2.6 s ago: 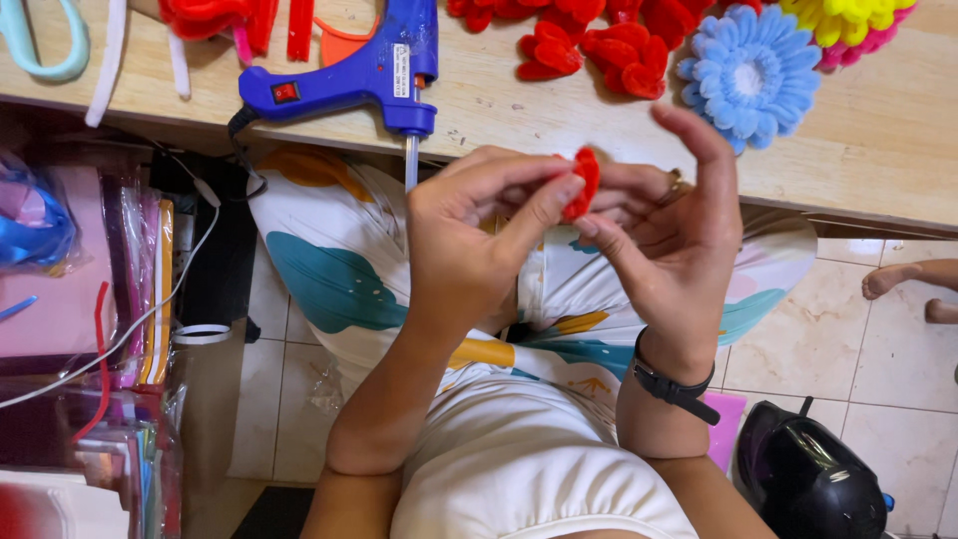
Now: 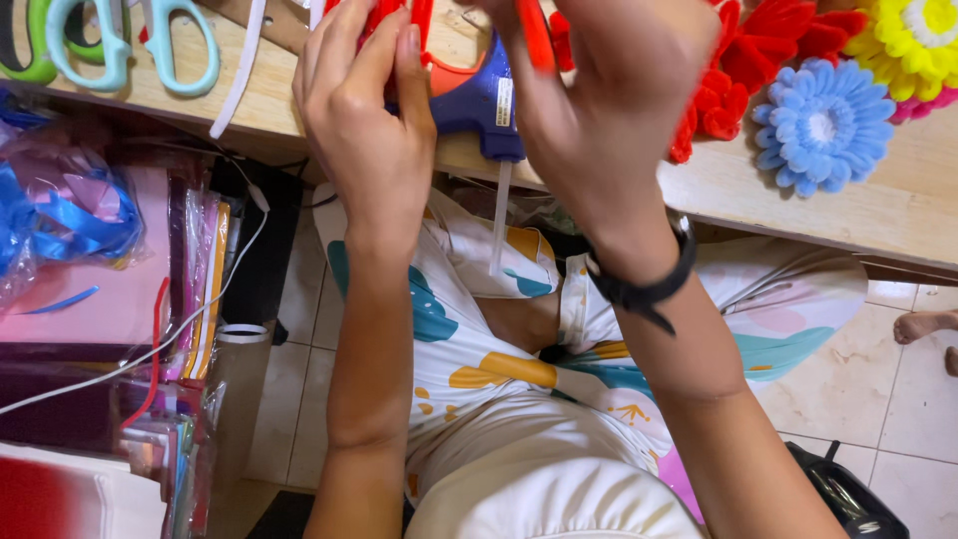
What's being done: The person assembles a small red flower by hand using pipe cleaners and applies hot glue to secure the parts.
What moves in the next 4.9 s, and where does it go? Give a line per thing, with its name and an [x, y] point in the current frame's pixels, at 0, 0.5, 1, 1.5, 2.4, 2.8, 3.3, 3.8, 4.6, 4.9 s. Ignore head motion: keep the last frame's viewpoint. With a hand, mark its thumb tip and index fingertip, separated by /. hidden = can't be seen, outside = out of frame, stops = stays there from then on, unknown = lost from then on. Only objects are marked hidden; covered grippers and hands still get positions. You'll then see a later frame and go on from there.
red pipe cleaner: [534, 36] [522, 320] [626, 339] [634, 324] [649, 307] [664, 299] [695, 281] [717, 260] stops
left hand: [404, 33]/[409, 7] [386, 105]/[382, 33] [658, 283]/[671, 261] [647, 265]/[656, 252] [667, 307]/[666, 338] [674, 301]/[694, 307] [656, 334]/[635, 269] [625, 303]/[621, 291] [626, 303]/[620, 300] [615, 308]/[611, 303]
right hand: [494, 3]/[494, 33] [712, 440]/[657, 384] [637, 289]/[655, 285] [652, 288]/[679, 270] [672, 293]/[679, 278] [734, 225]/[729, 231] [853, 164]/[845, 187] [881, 182]/[860, 203] [883, 180]/[858, 194] [864, 174]/[845, 187]

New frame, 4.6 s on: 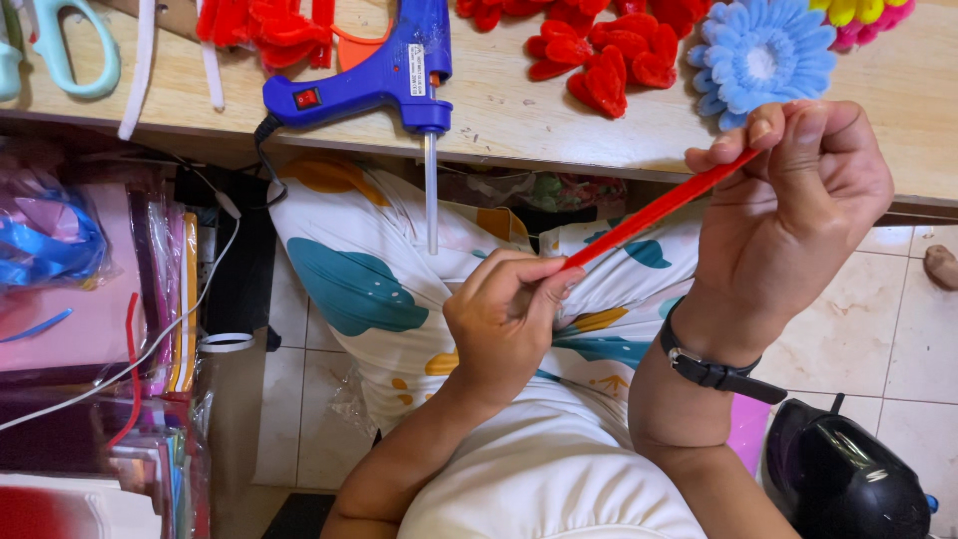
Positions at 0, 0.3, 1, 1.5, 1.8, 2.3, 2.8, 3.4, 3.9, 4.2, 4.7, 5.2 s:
red pipe cleaner: [656, 210] [651, 208] [615, 280] [608, 262] [607, 265] [593, 249] [593, 218] [602, 220] [632, 217] [645, 217] [647, 220] [628, 242]
left hand: [570, 268]/[564, 265] [564, 275]/[559, 270] [610, 379]/[649, 338] [606, 285]/[602, 313] [607, 283]/[600, 327] [587, 264]/[563, 218] [578, 246]/[555, 216] [568, 244]/[560, 240] [633, 264]/[590, 218] [633, 263]/[603, 232] [630, 276]/[603, 260] [627, 301]/[623, 247]
right hand: [810, 107]/[790, 126] [792, 103]/[776, 120] [647, 159]/[641, 142] [622, 249]/[618, 216] [616, 269]/[607, 236] [618, 216]/[630, 203] [632, 162]/[643, 173] [643, 158]/[658, 179] [710, 156]/[711, 185] [725, 153]/[720, 184] [721, 151]/[710, 184] [657, 166]/[659, 185]

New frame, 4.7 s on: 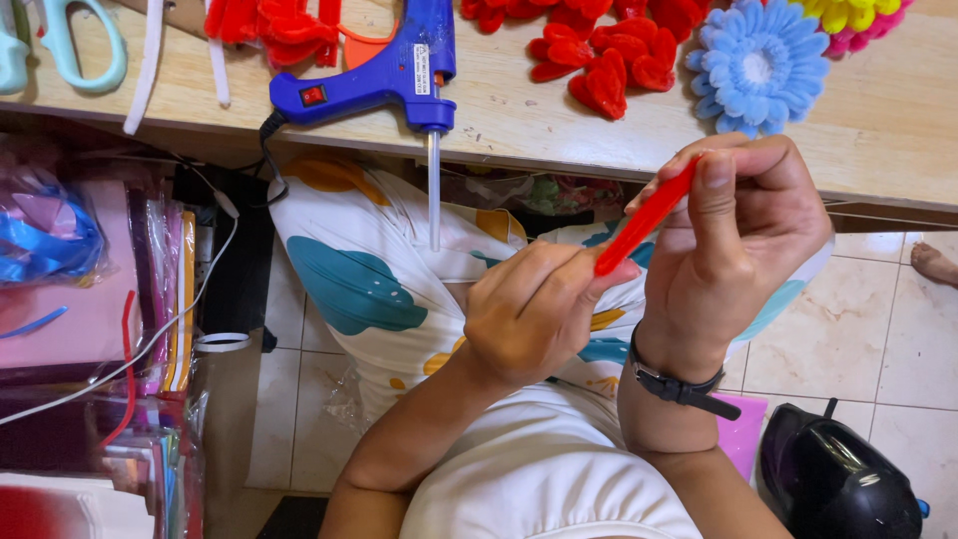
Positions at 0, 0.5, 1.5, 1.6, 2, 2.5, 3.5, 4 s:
red pipe cleaner: [645, 217] [626, 238] [621, 272] [619, 264] [603, 271] [605, 284] [598, 235] [608, 222]
left hand: [628, 272]/[602, 256] [625, 296]/[622, 241] [613, 346]/[628, 262] [607, 340]/[624, 259] [600, 247]/[601, 259] [610, 244]/[582, 283] [595, 232]/[584, 207] [578, 218]/[597, 192]
right hand: [716, 149]/[706, 182] [655, 164]/[656, 184] [654, 198]/[626, 196] [651, 198]/[632, 173] [647, 223]/[634, 203] [623, 241]/[613, 213] [629, 187]/[636, 188] [629, 219]/[645, 215]

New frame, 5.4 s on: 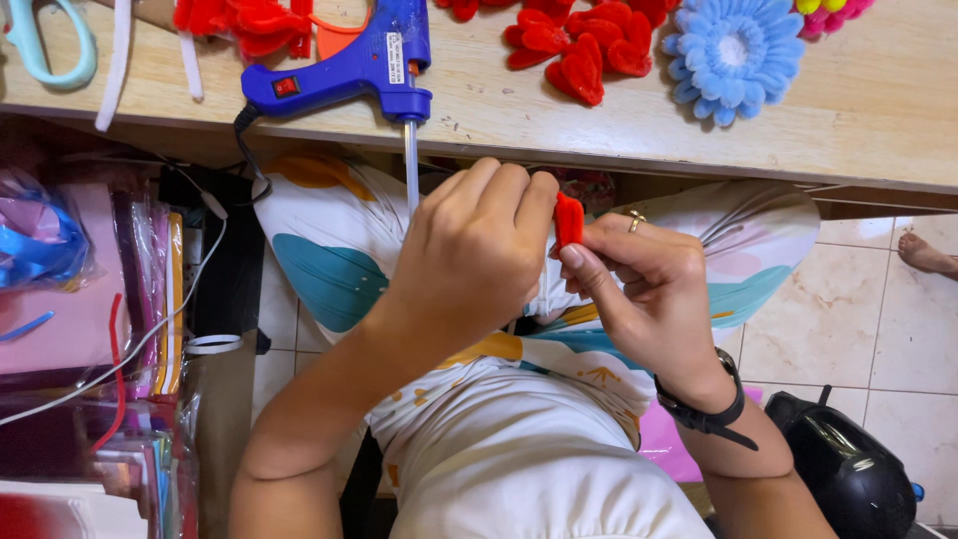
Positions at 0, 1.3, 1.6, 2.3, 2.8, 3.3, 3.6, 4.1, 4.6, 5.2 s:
red pipe cleaner: [569, 222] [591, 192] [581, 197] [576, 211] [575, 210] [575, 195] [586, 206] [591, 201] [591, 184] [586, 197]
left hand: [542, 195]/[531, 219] [549, 210]/[560, 179] [558, 222]/[550, 208] [559, 243]/[553, 228] [566, 248]/[568, 239] [564, 235]/[558, 222] [566, 239]/[567, 239] [556, 227]/[561, 206] [560, 221]/[563, 195] [547, 216]/[560, 200]
right hand: [562, 246]/[563, 277] [588, 219]/[577, 241] [579, 222]/[570, 236] [565, 240]/[574, 246] [575, 244]/[589, 229] [569, 231]/[585, 221] [572, 254]/[589, 213] [566, 237]/[578, 223] [571, 216]/[579, 210] [599, 194]/[610, 157]

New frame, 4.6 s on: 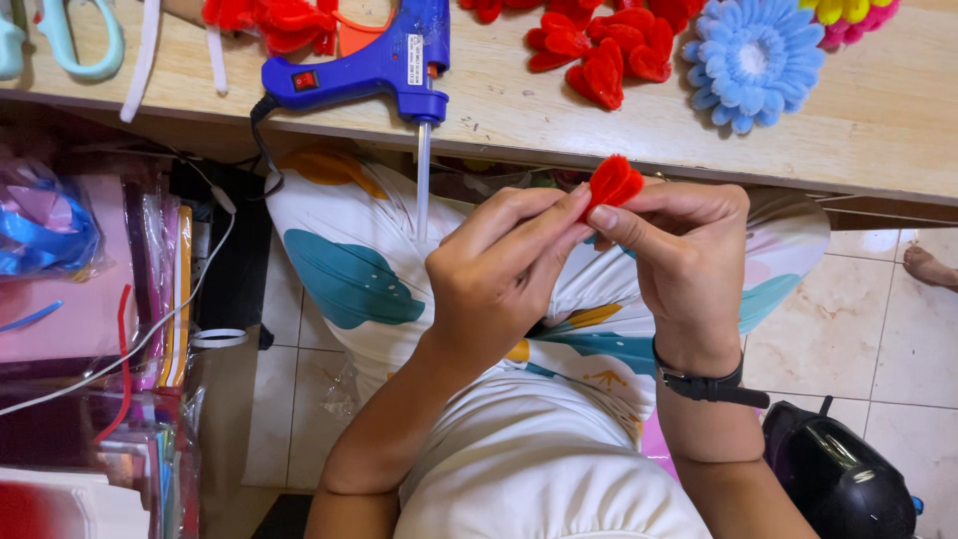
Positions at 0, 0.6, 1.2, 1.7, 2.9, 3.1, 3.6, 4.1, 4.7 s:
red pipe cleaner: [612, 184] [608, 197] [606, 207] [583, 164] [609, 132] [609, 137] [616, 152] [618, 153] [612, 159]
blue hot glue gun: [394, 58] [394, 58] [394, 58] [394, 58] [410, 145] [447, 195] [466, 213] [463, 217] [458, 217]
left hand: [581, 220]/[586, 193] [568, 215]/[583, 198] [561, 212]/[576, 198] [453, 130]/[451, 59] [447, 187]/[442, 156] [458, 266]/[441, 201] [495, 275]/[451, 227] [495, 277]/[447, 236] [471, 289]/[442, 235]
right hand: [589, 216]/[598, 210] [619, 194]/[631, 158] [583, 234]/[612, 176] [586, 160]/[606, 148] [595, 149]/[620, 113] [596, 152]/[624, 113] [602, 168]/[626, 126] [604, 164]/[635, 126] [606, 164]/[628, 135]

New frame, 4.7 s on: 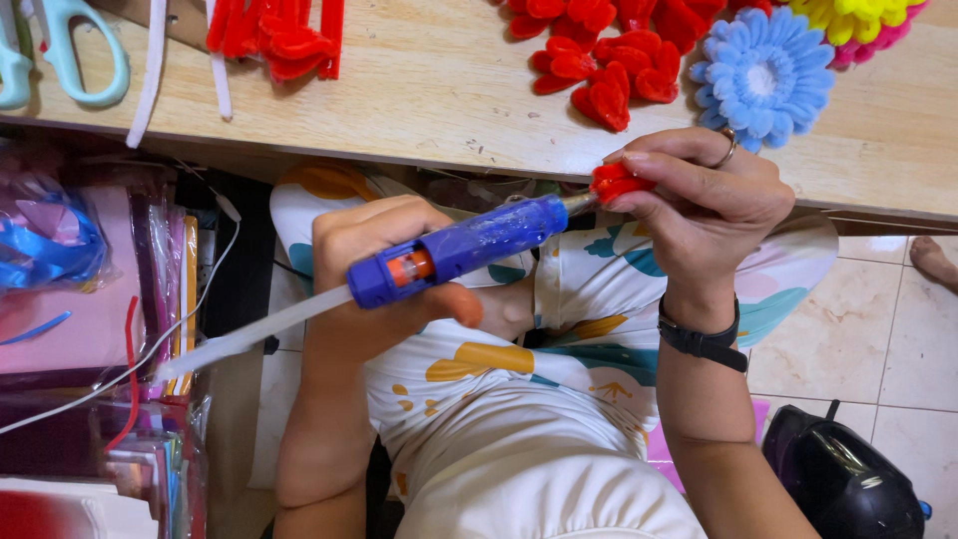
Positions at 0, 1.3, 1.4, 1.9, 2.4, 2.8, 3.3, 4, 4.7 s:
red pipe cleaner: [618, 183] [598, 205] [600, 205] [596, 207] [597, 206] [599, 211] [591, 211] [602, 218] [601, 166]
blue hot glue gun: [464, 247] [397, 81] stops
left hand: [478, 323]/[448, 262] [590, 225]/[586, 182] [592, 227]/[587, 185] [571, 219]/[576, 189] [562, 229]/[566, 187] [564, 224]/[567, 199] [546, 212]/[545, 207] [573, 232]/[572, 209] [566, 204]/[561, 187]
right hand: [612, 188]/[635, 158] [590, 222]/[616, 182] [589, 223]/[616, 184] [577, 223]/[608, 186] [585, 216]/[608, 185] [583, 215]/[603, 191] [583, 215]/[604, 195] [584, 223]/[598, 187] [585, 203]/[593, 187]

